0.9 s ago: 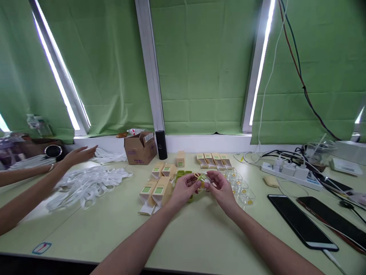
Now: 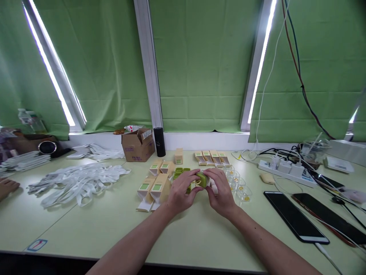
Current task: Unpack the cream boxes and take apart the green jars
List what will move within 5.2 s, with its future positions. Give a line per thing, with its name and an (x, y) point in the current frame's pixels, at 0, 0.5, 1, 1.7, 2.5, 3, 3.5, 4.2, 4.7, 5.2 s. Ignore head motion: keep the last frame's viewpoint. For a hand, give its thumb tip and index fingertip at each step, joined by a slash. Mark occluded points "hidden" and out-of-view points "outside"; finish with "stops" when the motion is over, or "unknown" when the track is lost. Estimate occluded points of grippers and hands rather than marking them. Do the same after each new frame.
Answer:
green jar shell: (201, 180) (199, 179) (191, 171) (189, 170) (190, 172) (190, 175) (194, 179) stops
clear plastic insert with yellow sticker: (205, 180) (204, 181) (201, 177) (230, 189) (236, 194) hidden hidden hidden hidden hidden
pale pink rounded case: hidden hidden (215, 187) (215, 187) (215, 187) (195, 174) (199, 177) (201, 179) stops
left hand: (199, 185)/(201, 180) (193, 180)/(198, 182) (187, 169)/(185, 172) (187, 168)/(184, 172) (188, 169)/(184, 173) (191, 174)/(187, 177) (196, 176)/(195, 183) (201, 179)/(200, 173) (200, 182)/(200, 175) (197, 182)/(200, 176)
right hand: (208, 185)/(204, 173) (203, 187)/(200, 174) (206, 184)/(204, 170) (230, 186)/(229, 190) (233, 188)/(230, 181) (202, 178)/(197, 165) (201, 183)/(200, 171) (204, 183)/(199, 173) (203, 183)/(196, 175) (203, 182)/(196, 175)

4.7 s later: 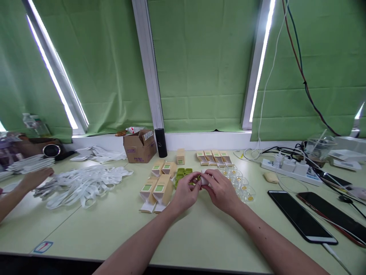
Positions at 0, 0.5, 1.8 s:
right hand: (205, 183)/(199, 175) (206, 183)/(198, 175) (209, 174)/(206, 172)

